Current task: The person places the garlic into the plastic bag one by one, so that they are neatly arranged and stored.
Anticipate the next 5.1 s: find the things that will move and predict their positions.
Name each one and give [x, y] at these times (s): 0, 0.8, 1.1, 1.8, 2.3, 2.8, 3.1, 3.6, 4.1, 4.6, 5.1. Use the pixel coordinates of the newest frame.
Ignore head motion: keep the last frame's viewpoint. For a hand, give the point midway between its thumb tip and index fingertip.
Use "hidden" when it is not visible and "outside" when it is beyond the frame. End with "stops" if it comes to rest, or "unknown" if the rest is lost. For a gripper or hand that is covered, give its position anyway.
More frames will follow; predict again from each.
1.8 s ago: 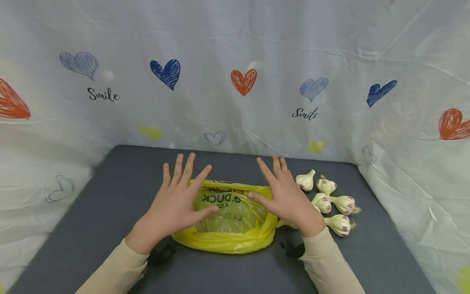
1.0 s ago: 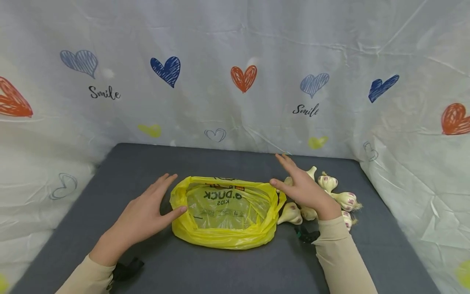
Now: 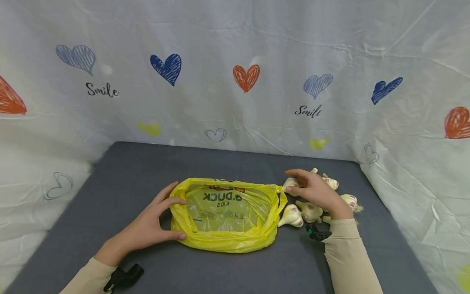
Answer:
white garlic bulb with purple streaks: [291, 186] [291, 188] [291, 187] [291, 177] [288, 174] [281, 172] [274, 172] [265, 169] [249, 168] [234, 169] [225, 173]
right hand: [284, 181] [284, 187] [285, 186] [286, 177] [284, 173] [276, 171] [270, 171] [260, 168] [244, 168] [229, 169] [220, 173]

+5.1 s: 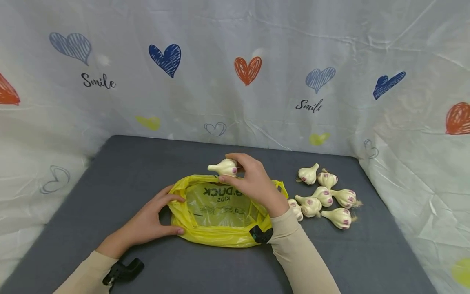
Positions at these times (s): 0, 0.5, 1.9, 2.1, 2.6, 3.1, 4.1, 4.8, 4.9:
white garlic bulb with purple streaks: [226, 168] [218, 174] [208, 189] [208, 190] [205, 191] [204, 192] [205, 204] stops
right hand: [221, 168] [211, 175] [201, 189] [201, 189] [202, 189] [204, 185] [251, 168] [279, 193] [281, 198]

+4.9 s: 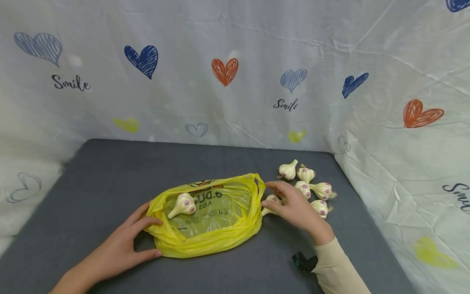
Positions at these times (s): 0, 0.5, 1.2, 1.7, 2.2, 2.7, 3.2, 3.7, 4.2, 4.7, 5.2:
white garlic bulb with purple streaks: [272, 204] [272, 206] [273, 207] [275, 206] [278, 202] [274, 196] [259, 188] [228, 190] [197, 205] [192, 212] [189, 216]
left hand: [163, 240] [161, 234] [162, 235] [162, 234] [161, 232] [163, 227] stops
right hand: [262, 193] [263, 204] [265, 206] [268, 206] [271, 203] [266, 196] [251, 189] [219, 192] [187, 207] [181, 215] [178, 221]

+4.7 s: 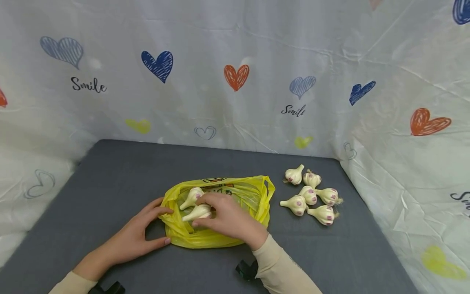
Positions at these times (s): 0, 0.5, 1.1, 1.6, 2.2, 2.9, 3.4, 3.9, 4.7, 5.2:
right hand: [191, 215] [187, 221] [188, 220] [190, 214] [194, 209] [219, 188] [254, 166] [290, 157] [332, 158] [345, 166]

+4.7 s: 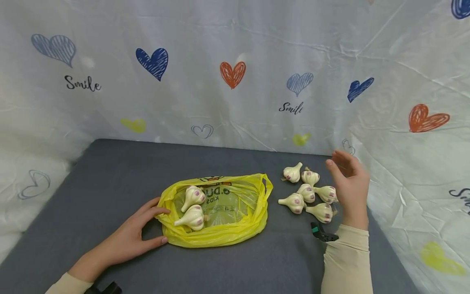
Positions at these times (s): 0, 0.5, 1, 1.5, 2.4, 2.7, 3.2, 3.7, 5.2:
white garlic bulb with purple streaks: [328, 194] [328, 194] [328, 194] [328, 194] [327, 195] [327, 196] [334, 192] [340, 182] [334, 169]
right hand: [330, 156] [343, 164] [344, 173] [336, 185] [328, 191] [328, 191] [334, 186] [339, 176] [334, 164]

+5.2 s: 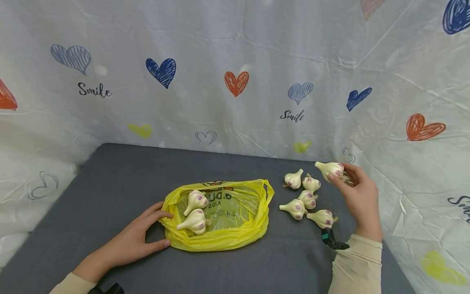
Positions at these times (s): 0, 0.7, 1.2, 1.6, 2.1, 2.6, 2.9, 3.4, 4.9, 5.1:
white garlic bulb with purple streaks: [332, 171] [326, 166] [315, 164] [301, 164] [289, 165] [275, 168] [266, 171] [253, 176] [223, 196] [220, 199]
right hand: [334, 169] [328, 164] [315, 163] [302, 164] [290, 165] [274, 169] [265, 172] [252, 177] [221, 198] [218, 200]

